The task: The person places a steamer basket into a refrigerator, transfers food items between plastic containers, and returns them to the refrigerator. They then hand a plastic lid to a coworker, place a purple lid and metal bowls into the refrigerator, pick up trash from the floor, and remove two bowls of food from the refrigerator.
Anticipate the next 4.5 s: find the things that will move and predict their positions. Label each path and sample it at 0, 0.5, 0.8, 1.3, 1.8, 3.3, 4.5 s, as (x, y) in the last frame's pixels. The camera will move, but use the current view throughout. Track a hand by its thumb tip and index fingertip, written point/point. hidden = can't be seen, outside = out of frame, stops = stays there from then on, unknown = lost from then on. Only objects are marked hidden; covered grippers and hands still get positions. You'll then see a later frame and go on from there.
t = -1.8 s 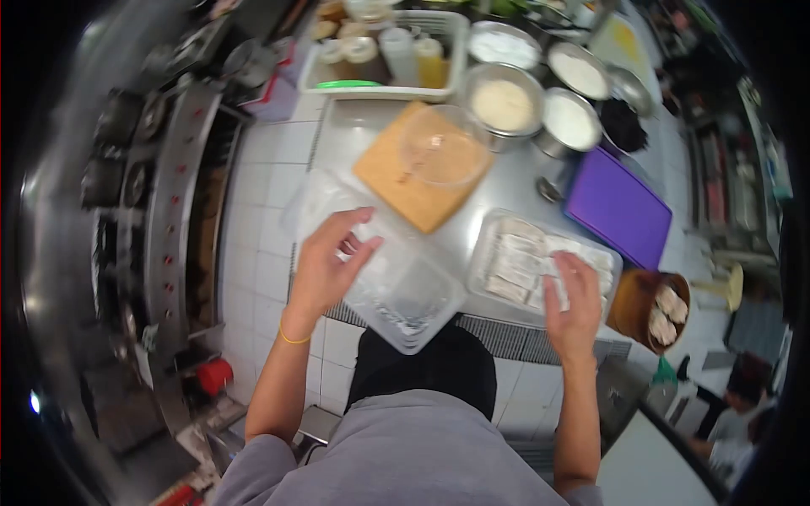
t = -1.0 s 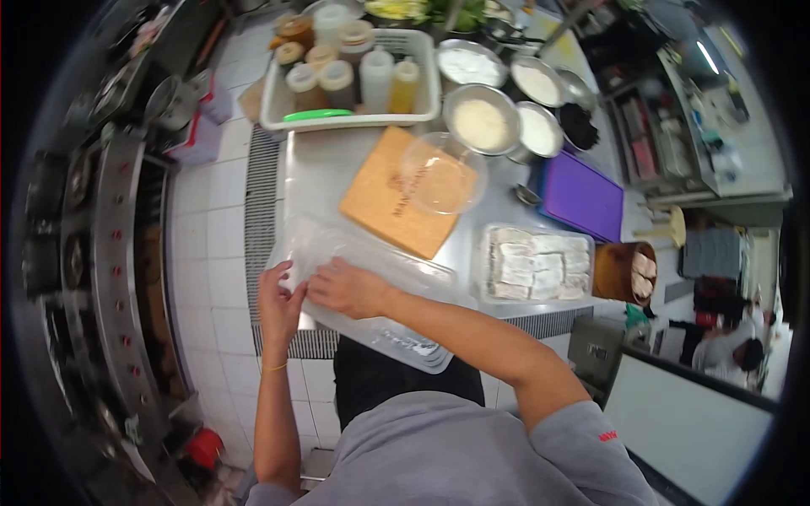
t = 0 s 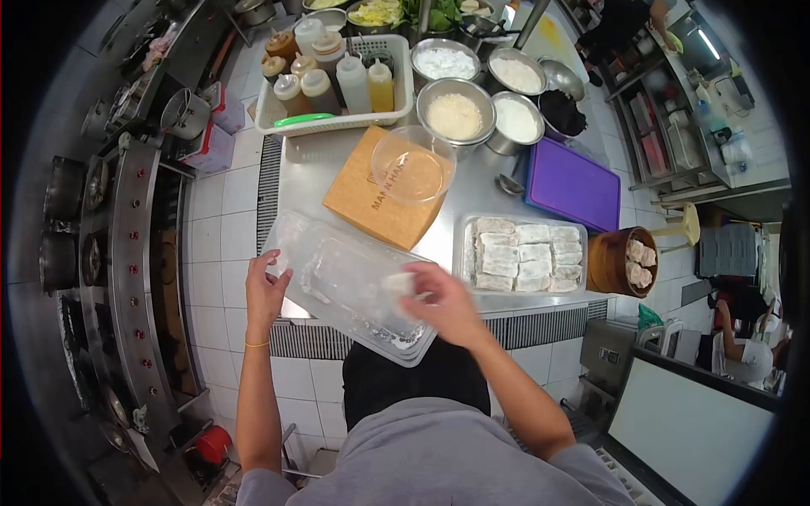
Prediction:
clear tub of floured rolls: (524, 256) (524, 256) (524, 256) (524, 256) (524, 256) (524, 256) (521, 316)
empty clear plastic tub: (367, 297) (367, 297) (367, 297) (396, 287) (428, 347) (337, 280) (337, 280)
clear plastic lid: (335, 268) (317, 266) (314, 258) (313, 254) (240, 211) (458, 283) (524, 310)
floured white roll: (399, 285) (500, 255) hidden hidden hidden hidden hidden
left hand: (289, 273)/(277, 251) (268, 268)/(256, 250) (258, 247)/(248, 235) (263, 226)/(265, 230) (171, 211)/(180, 213) (366, 260)/(370, 248) (454, 323)/(453, 295)
right hand: (404, 302)/(408, 269) (488, 267)/(506, 250) (459, 327)/(467, 320) (469, 323)/(468, 337) (503, 382)/(496, 386) (541, 324)/(543, 321) (565, 346)/(559, 356)

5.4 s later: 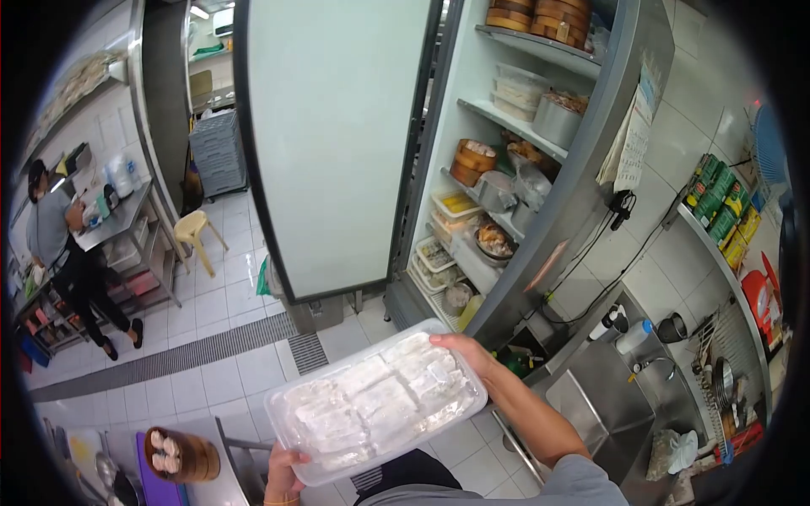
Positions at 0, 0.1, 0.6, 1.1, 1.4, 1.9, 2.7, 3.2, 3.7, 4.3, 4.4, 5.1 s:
clear tub of floured rolls: (376, 404) (387, 364) (436, 131) (437, 91) (447, 91) (459, 92) (474, 77) (515, 74) hidden hidden hidden hidden
clear plastic lid: (376, 398) (389, 354) (439, 117) (437, 75) (446, 76) (457, 80) (471, 66) (515, 68) hidden hidden hidden hidden
lidded clear food container: (520, 82) (520, 82) (520, 82) (512, 75) (514, 73) (486, 63) (468, 43) (516, 57) hidden hidden hidden hidden
left hand: (300, 457)/(306, 417) (304, 409)/(314, 376) (357, 126)/(377, 125) (392, 71)/(405, 77) (407, 72)/(418, 79) (439, 80)/(447, 84) (472, 55)/(479, 58) (514, 72)/(511, 74) (422, 153)/(417, 147) outside outside outside
right hand: (432, 340)/(414, 350) (446, 296)/(431, 307) (515, 77)/(484, 86) (522, 81)/(531, 68) (525, 93)/(525, 69) (499, 62)/(505, 58) (482, 45)/(488, 37) (519, 70)/(528, 63) (537, 89)/(526, 78) (300, 355)/(286, 342) (296, 411)/(280, 403) outside

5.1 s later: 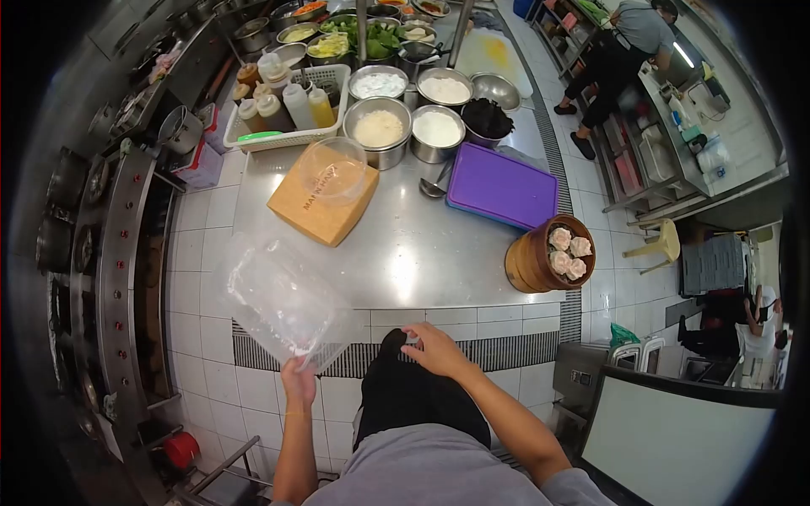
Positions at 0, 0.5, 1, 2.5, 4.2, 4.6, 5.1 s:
empty clear plastic tub: (281, 301) (291, 294) (675, 310) (739, 297) hidden hidden hidden
clear plastic lid: (301, 309) (390, 316) (703, 345) (734, 296) hidden hidden hidden
left hand: (297, 358)/(297, 346) (323, 427)/(295, 363) (651, 394)/(657, 326) (712, 237)/(707, 231) (717, 236)/(711, 231) (701, 277)/(692, 274) (682, 335)/(672, 339)
right hand: (407, 349)/(407, 330) (528, 393)/(530, 374) (684, 411)/(679, 369) (730, 315)/(727, 314) (710, 271)/(703, 270) (679, 228)/(677, 225) (614, 185)/(608, 181)

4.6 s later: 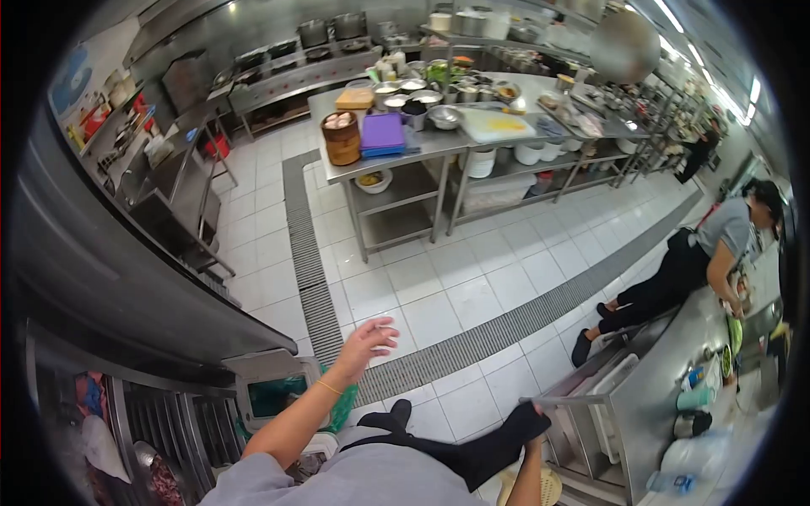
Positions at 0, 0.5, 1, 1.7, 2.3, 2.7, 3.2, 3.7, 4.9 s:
blue box with purple lid: (382, 134) (382, 134) (384, 138) (410, 118) (239, 116) (134, 196) (75, 210) (67, 205) (70, 220)
steel pot of wrapped brown food: hidden hidden hidden (45, 219) (45, 219) (45, 219) (44, 218) (45, 217) (34, 251)
left hand: (390, 337)/(395, 327) (286, 261)/(286, 258) (326, 188)/(326, 190) (400, 130)/(398, 133) (229, 115)/(226, 123) (137, 207)/(133, 212) (86, 231)/(82, 237) (70, 226)/(69, 230) (74, 241)/(73, 252)
right hand: (521, 413)/(524, 408) (451, 203)/(455, 204) (402, 147)/(404, 153) (447, 138)/(447, 136) (275, 106)/(271, 106) (161, 169)/(160, 169) (48, 200)/(46, 195) (39, 207)/(44, 200) (26, 222)/(26, 220)

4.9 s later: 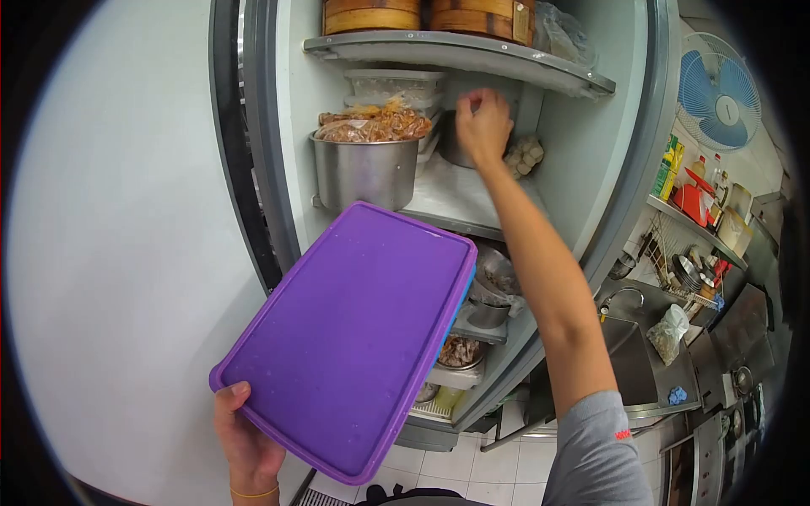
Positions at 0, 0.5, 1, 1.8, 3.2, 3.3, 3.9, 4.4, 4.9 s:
blue box with purple lid: (351, 335) (350, 345) (412, 306) (474, 218) (466, 209) (462, 208) (465, 207) (469, 199) (484, 180)
small steel pot: (458, 139) (465, 141) (494, 131) (484, 149) (472, 143) (468, 142) (467, 139) (467, 142) (480, 129)
left hand: (238, 384)/(261, 357) (247, 396)/(268, 367) (317, 347)/(342, 327) (443, 201)/(447, 206) (453, 216)/(420, 215) (460, 229)/(410, 214) (457, 248)/(470, 211) (463, 221)/(482, 188) (485, 180)/(491, 173)
right hand: (455, 101)/(470, 99) (462, 126)/(480, 124) (489, 93)/(519, 98) (542, 114)/(535, 117) (560, 197)/(554, 191) (559, 192)/(553, 188) (562, 209)/(557, 204) (535, 137)/(535, 138) (536, 158)/(539, 149)

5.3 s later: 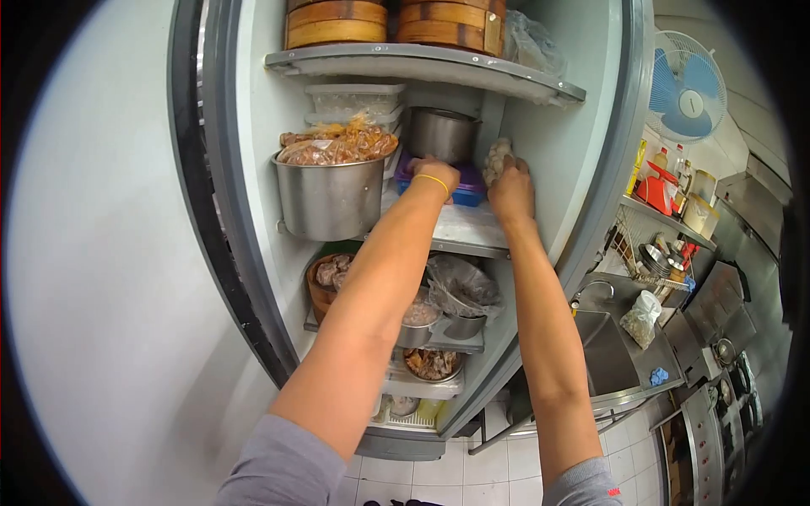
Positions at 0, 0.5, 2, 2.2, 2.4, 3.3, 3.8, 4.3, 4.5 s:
steel pot of wrapped brown food: (333, 185) (333, 185) (449, 147) (453, 148) (456, 148) (491, 174) hidden hidden hidden
left hand: (447, 199)/(455, 177) (323, 257)/(286, 226) (452, 163)/(399, 120) (459, 161)/(406, 126) (455, 158)/(398, 127) (477, 436)/(491, 407) outside unknown
right hand: (498, 180)/(508, 162) (493, 182)/(517, 163) (446, 145)/(489, 126) (450, 141)/(500, 126) (451, 140)/(510, 127) (492, 487)/(514, 470) outside unknown

